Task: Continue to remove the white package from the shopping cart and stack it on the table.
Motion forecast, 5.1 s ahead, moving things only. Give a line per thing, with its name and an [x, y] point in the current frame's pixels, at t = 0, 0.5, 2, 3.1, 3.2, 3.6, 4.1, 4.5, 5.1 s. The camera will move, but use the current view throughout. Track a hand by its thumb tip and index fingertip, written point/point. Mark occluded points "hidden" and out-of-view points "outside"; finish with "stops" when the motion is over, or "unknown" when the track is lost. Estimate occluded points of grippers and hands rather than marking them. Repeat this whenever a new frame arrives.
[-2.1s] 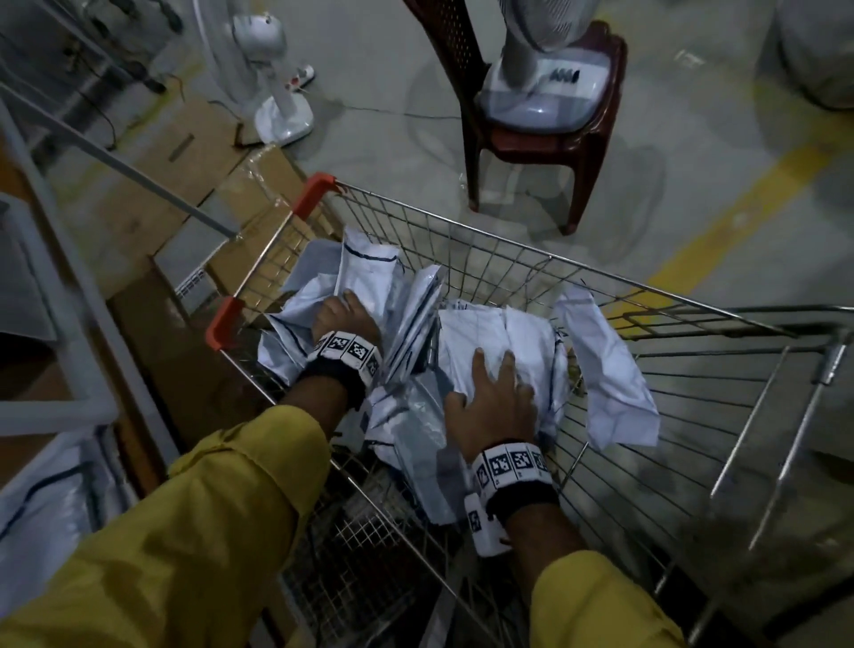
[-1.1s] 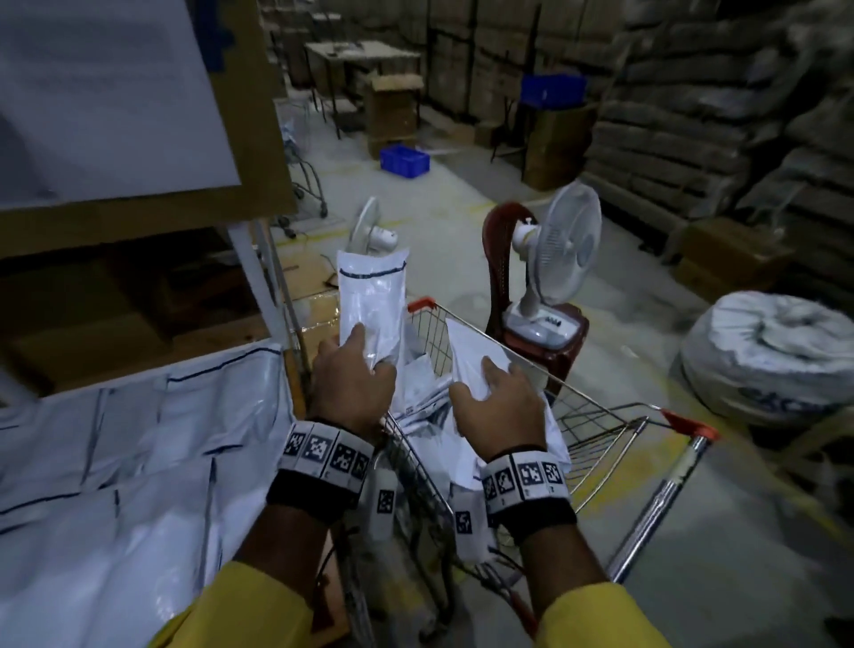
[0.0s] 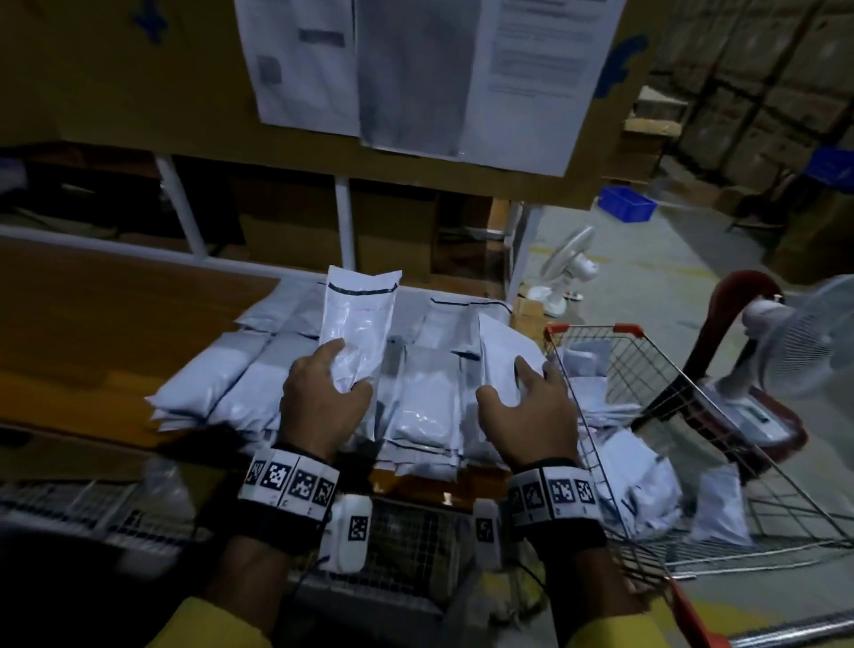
white package with black stripe: [355, 331] [282, 343] [286, 379] [282, 378] [283, 377] [271, 377] [271, 377] hidden hidden
white package: [510, 367] [423, 350] [388, 384] [384, 383] [382, 384] [365, 386] stops
left hand: [366, 383]/[344, 344] [260, 368]/[252, 341] [269, 367]/[252, 351] [283, 360]/[264, 346] [295, 348]/[279, 333] [453, 317]/[444, 299] [669, 387]/[651, 361] [660, 397]/[643, 372] [635, 395]/[622, 382]
right hand: [485, 385]/[517, 356] [373, 360]/[411, 335] [333, 388]/[369, 379] [351, 372]/[384, 357] [367, 359]/[399, 343] [480, 348]/[501, 338] [701, 432]/[724, 423] [708, 446]/[735, 443] [679, 435]/[704, 440]

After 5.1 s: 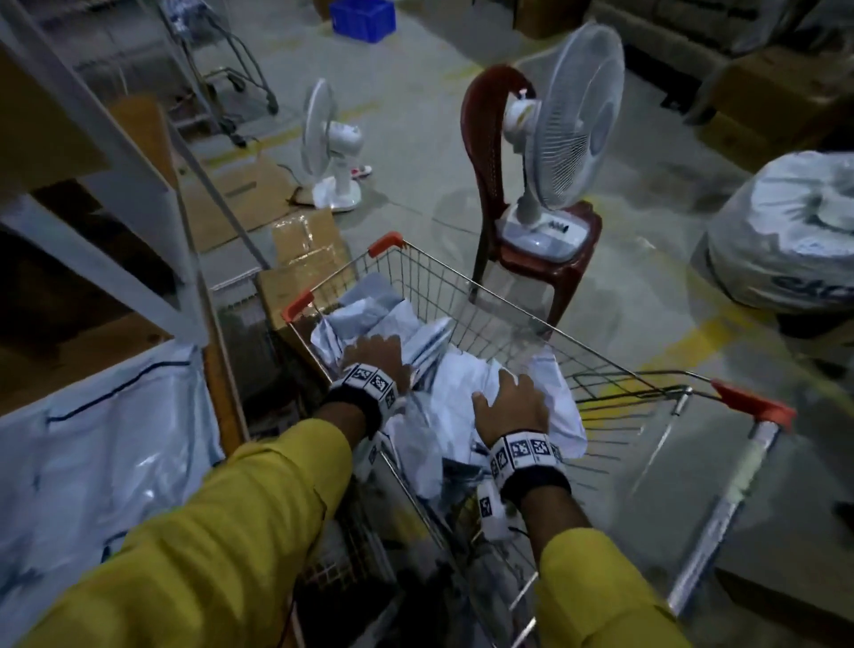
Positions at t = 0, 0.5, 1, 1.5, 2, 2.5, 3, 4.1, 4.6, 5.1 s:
white package: hidden [432, 332] [424, 344] [435, 346] [435, 346] [426, 338] [312, 366] outside outside outside
white package: [491, 394] [491, 394] [501, 396] [494, 391] [497, 393] [501, 388] [468, 415] outside outside outside
left hand: [412, 364]/[394, 349] [416, 353]/[405, 350] [416, 374]/[396, 360] [432, 378]/[415, 360] [428, 379]/[418, 359] [422, 344]/[419, 350] [341, 434]/[305, 387] outside outside outside
right hand: [477, 389]/[505, 368] [473, 413]/[502, 393] [467, 424]/[497, 397] [464, 413]/[486, 391] [471, 410]/[497, 390] [479, 396]/[504, 378] [437, 468]/[474, 400] outside outside outside

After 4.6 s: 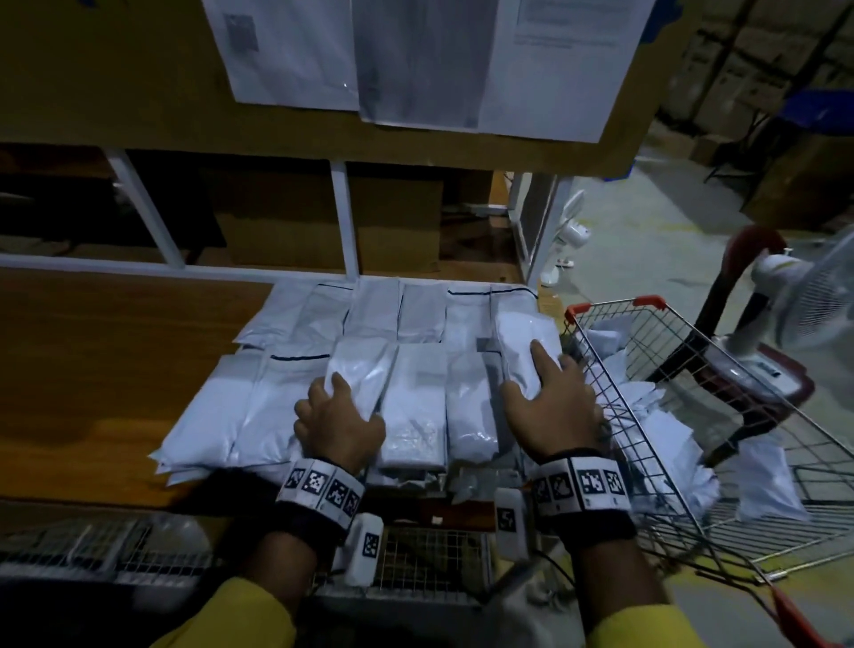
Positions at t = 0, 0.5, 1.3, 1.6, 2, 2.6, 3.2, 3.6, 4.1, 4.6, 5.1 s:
white package: [355, 381] [350, 391] [353, 406] stops
white package: [530, 358] [528, 359] [478, 279] [465, 298] [464, 305] [466, 315] stops
white package: hidden hidden hidden hidden hidden hidden hidden hidden hidden [670, 380] [635, 396]
crumpled white package: [767, 480] [767, 480] [767, 480] [767, 480] [767, 480] [767, 480] [767, 480] [767, 480] [767, 480] [767, 467] [723, 463]
left hand: [377, 413]/[333, 375] [396, 418]/[350, 392] [377, 210]/[366, 197] [359, 191]/[351, 180] [361, 200]/[354, 189] [401, 212]/[394, 203] [657, 278]/[637, 264] [756, 314]/[727, 299] [709, 347]/[685, 335] [666, 374]/[651, 371] [627, 405]/[614, 394]
right hand: [508, 380]/[537, 340] [505, 381]/[533, 343] [445, 285]/[482, 260] [434, 303]/[463, 292] [426, 328]/[461, 315] [459, 294]/[490, 286] [690, 359]/[710, 364] [766, 401]/[788, 409] [759, 408]/[789, 420] [723, 450]/[771, 453] [715, 477]/[743, 456]

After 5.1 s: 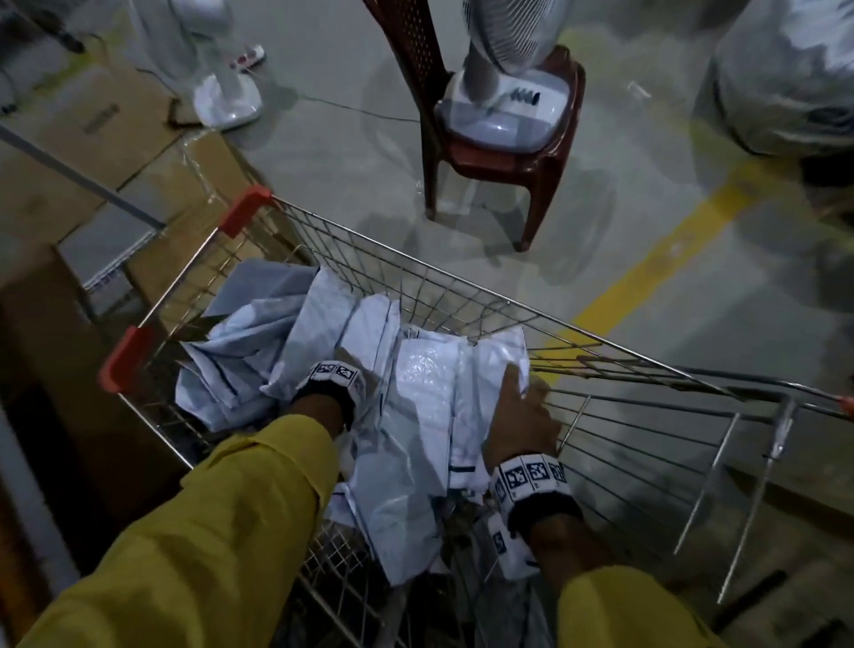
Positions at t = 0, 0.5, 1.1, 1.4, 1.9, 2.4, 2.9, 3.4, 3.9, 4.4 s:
white package: [370, 341] [368, 345] [325, 345] [165, 500] hidden hidden hidden outside outside outside
crumpled white package: [503, 381] [480, 414] [471, 457] [455, 560] outside hidden hidden outside outside outside
left hand: [364, 373]/[345, 355] [391, 360]/[344, 344] [344, 367]/[309, 326] outside/[131, 546] unknown
right hand: [497, 431]/[518, 365] [436, 437]/[496, 390] [447, 521]/[488, 450] outside/[477, 617] unknown

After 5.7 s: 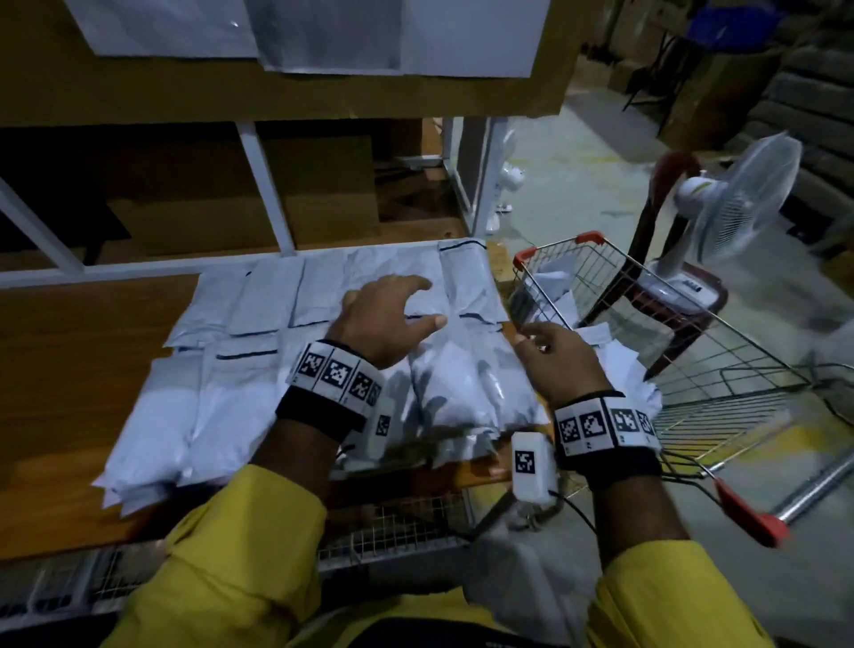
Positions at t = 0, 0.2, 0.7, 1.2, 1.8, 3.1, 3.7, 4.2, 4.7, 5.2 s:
white package: hidden hidden hidden hidden [615, 316] [612, 295] [647, 229] [629, 222] [513, 315] [227, 344]
white package: hidden hidden [623, 372] [623, 372] [635, 356] [639, 367] [699, 300] [754, 272] [684, 336] [486, 312]
left hand: [447, 313]/[430, 281] [547, 331]/[524, 296] [712, 324]/[696, 286] [665, 295]/[649, 274] [623, 317]/[611, 307] [622, 305]/[604, 296] [657, 251]/[632, 234] [645, 258]/[610, 232] [546, 367]/[495, 335] [252, 400]/[206, 367]
right hand: [518, 336]/[525, 329] [607, 364]/[609, 355] [761, 391]/[775, 382] [732, 339]/[745, 339] [644, 350]/[651, 356] [625, 355]/[663, 363] [716, 301]/[732, 292] [766, 300]/[798, 271] [703, 385]/[736, 336] [469, 358]/[519, 309]

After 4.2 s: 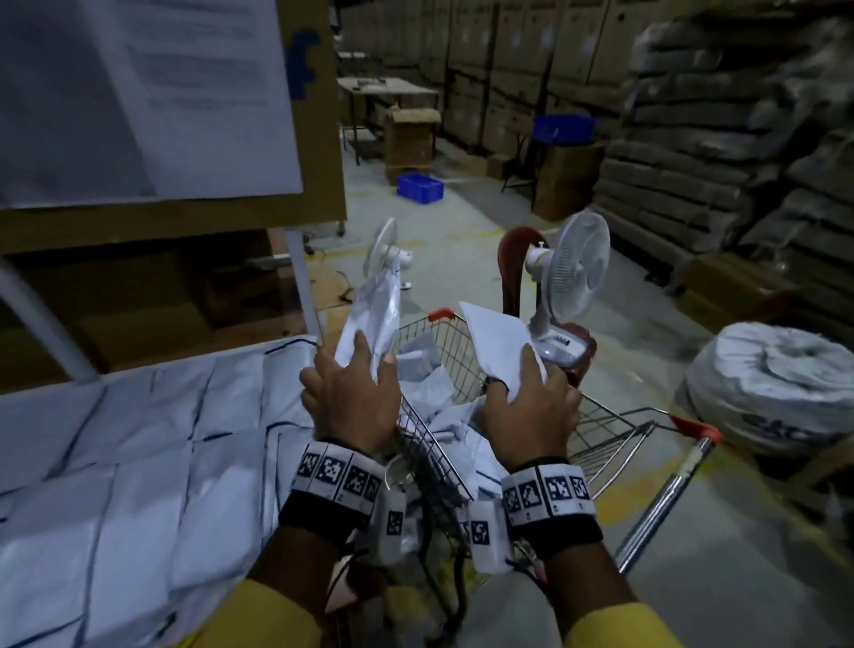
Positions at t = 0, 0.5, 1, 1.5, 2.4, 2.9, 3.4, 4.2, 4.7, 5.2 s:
white package: [372, 321] [190, 456] outside outside outside outside outside outside hidden hidden
white package: [504, 350] [417, 434] [172, 454] outside [123, 414] [106, 417] [103, 421] [103, 421] [103, 421] hidden
left hand: [385, 355]/[358, 332] [214, 517]/[171, 484] outside outside outside outside outside [56, 429]/[63, 388] [364, 432]/[360, 392] [467, 338]/[459, 325]
right hand: [498, 381]/[529, 347] [403, 497]/[443, 432] [94, 533]/[180, 452] outside [43, 435]/[115, 397] [45, 424]/[95, 392] [8, 438]/[63, 421] [210, 490]/[260, 463] [458, 517]/[486, 495] [525, 421]/[540, 409]

